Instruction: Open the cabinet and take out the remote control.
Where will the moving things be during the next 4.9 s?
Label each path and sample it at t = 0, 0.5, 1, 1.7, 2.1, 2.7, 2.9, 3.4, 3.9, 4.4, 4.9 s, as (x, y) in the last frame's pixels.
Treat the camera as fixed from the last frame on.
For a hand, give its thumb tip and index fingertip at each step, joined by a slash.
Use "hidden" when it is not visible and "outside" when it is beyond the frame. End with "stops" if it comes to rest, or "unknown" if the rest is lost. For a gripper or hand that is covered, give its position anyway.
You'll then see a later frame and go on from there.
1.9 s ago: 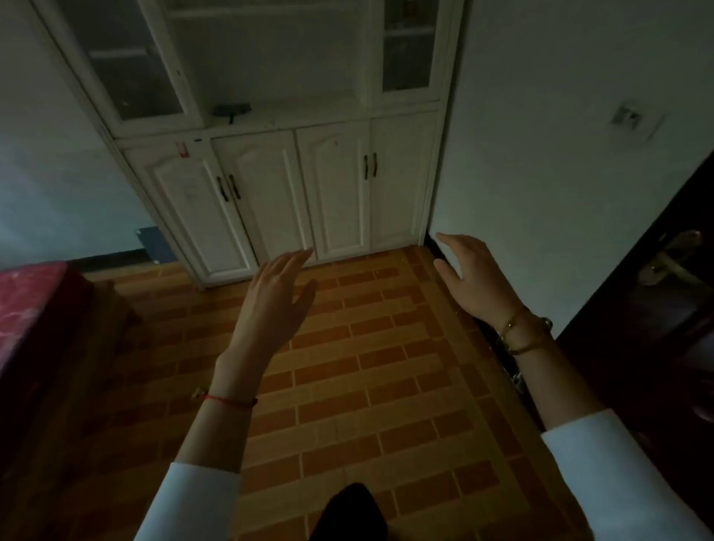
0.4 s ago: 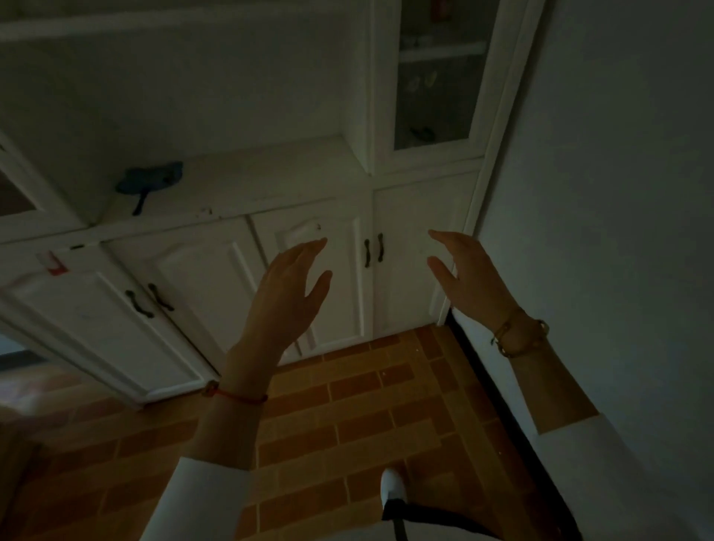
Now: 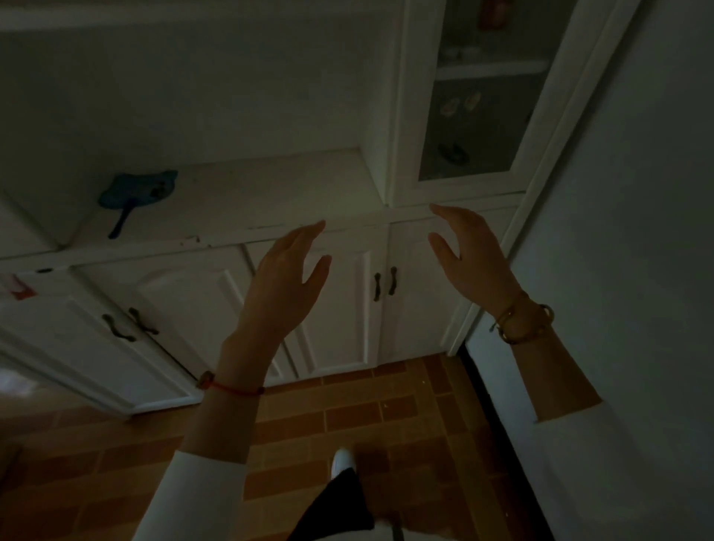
white cabinet door with glass pane: (489, 89) (489, 89) (489, 89) outside outside outside outside outside outside outside outside
left hand: (327, 256)/(321, 219) (344, 140)/(342, 111) (397, 4)/outside outside outside (570, 20)/outside (613, 28)/outside outside outside outside (596, 8)/outside
right hand: (433, 236)/(434, 208) (413, 119)/(418, 98) outside outside outside outside outside outside outside outside outside

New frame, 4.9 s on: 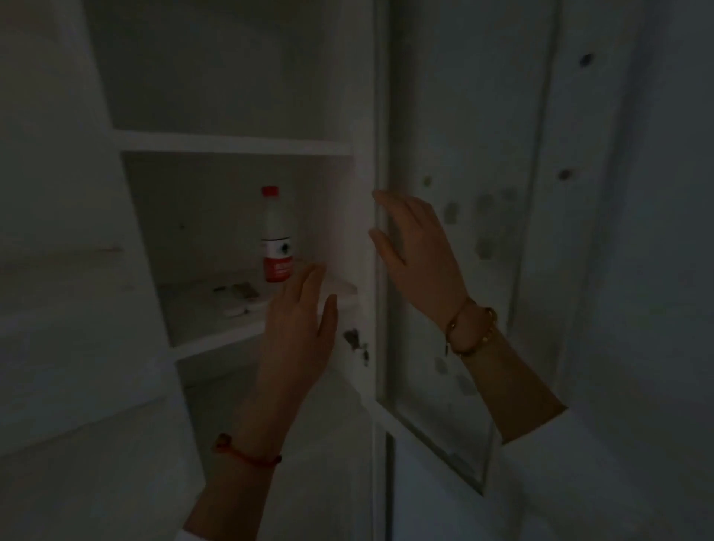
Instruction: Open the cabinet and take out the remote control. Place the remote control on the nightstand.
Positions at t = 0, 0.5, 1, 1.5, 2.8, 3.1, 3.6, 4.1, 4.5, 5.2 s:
white remote with display screen: (228, 301) (228, 301) (226, 293) (232, 292) outside hidden hidden hidden hidden hidden
white remote with many grey buttons: (248, 294) (248, 294) (243, 290) (248, 286) outside outside hidden hidden hidden hidden
left hand: (330, 296)/(322, 267) (220, 298)/(206, 283) (227, 294)/(214, 305) (230, 294)/(225, 302) outside unknown
right hand: (377, 226)/(379, 192) (254, 270)/(258, 279) (245, 287)/(259, 302) (252, 290)/(258, 295) outside outside unknown

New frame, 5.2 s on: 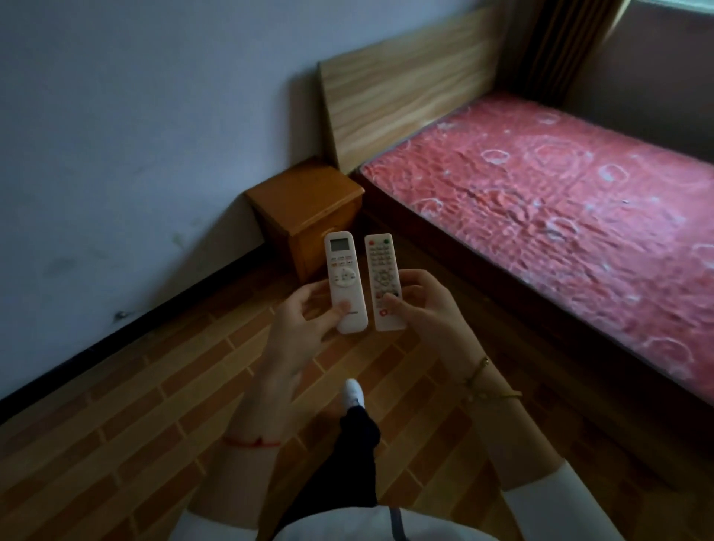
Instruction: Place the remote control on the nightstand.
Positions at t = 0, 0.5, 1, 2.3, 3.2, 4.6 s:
white remote with display screen: (345, 281) (304, 155) (289, 114) (282, 189) (283, 199) (280, 114)
white remote with many grey buttons: (384, 281) (326, 146) (305, 105) (289, 188) (291, 200) (285, 112)
left hand: (348, 303)/(336, 281) (308, 164)/(295, 157) (295, 120)/(282, 121) (286, 190)/(278, 193) (286, 201)/(277, 201) (244, 111)/(233, 109)
right hand: (382, 296)/(392, 277) (324, 152)/(330, 142) (306, 109)/(308, 104) (291, 187)/(291, 183) (293, 197)/(293, 194) (273, 97)/(267, 93)

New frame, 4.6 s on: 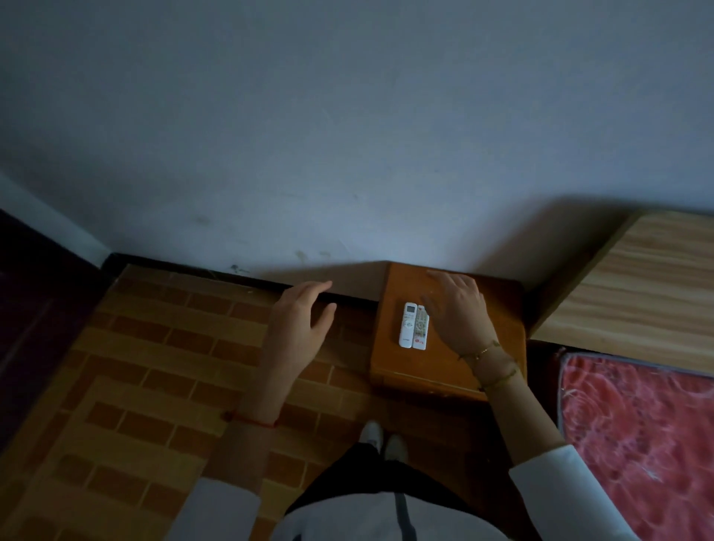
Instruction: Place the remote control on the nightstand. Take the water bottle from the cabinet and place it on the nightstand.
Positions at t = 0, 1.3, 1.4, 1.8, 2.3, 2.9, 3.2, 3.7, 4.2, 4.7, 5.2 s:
left hand: (333, 304)/(330, 281) outside outside outside unknown
right hand: (423, 293)/(431, 269) outside outside outside unknown

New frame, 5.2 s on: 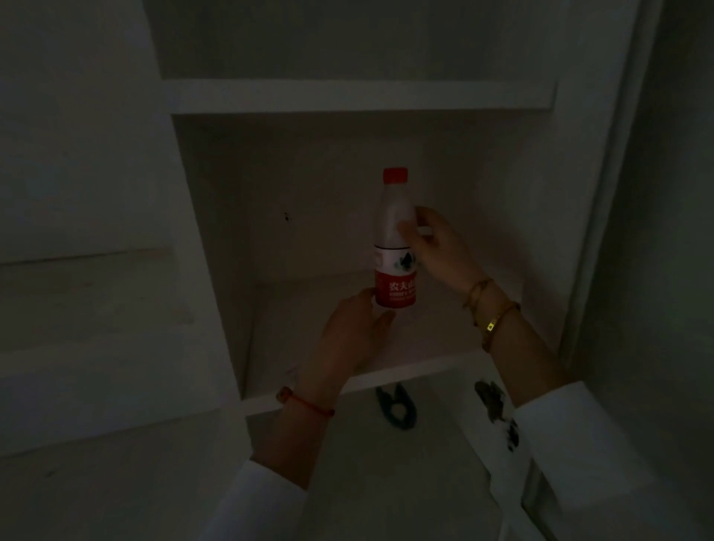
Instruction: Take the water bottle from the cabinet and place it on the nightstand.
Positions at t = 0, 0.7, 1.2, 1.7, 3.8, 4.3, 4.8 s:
plastic water bottle with red cap and label: (395, 242) (368, 248) (269, 361) outside hidden hidden hidden
left hand: (393, 307)/(379, 284) (360, 340)/(347, 324) (247, 524)/(243, 476) outside unknown
right hand: (402, 222)/(402, 213) (381, 231)/(388, 209) (265, 368)/(274, 325) unknown

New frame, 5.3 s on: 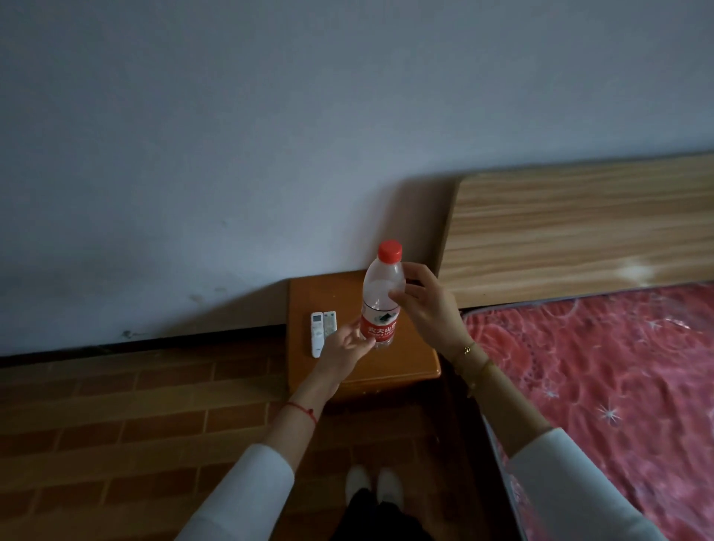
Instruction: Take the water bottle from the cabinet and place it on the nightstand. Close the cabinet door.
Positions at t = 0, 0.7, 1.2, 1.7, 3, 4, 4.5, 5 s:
plastic water bottle with red cap and label: (383, 296) (356, 307) (358, 316) (359, 310) hidden hidden hidden hidden
left hand: (378, 336)/(367, 318) (357, 327)/(354, 324) (357, 333)/(356, 328) (321, 319)/(314, 297) (145, 471)/(112, 430) unknown
right hand: (391, 291)/(399, 268) (360, 307)/(363, 291) (361, 320)/(364, 302) (385, 297)/(389, 276) (279, 361)/(268, 317) outside unknown

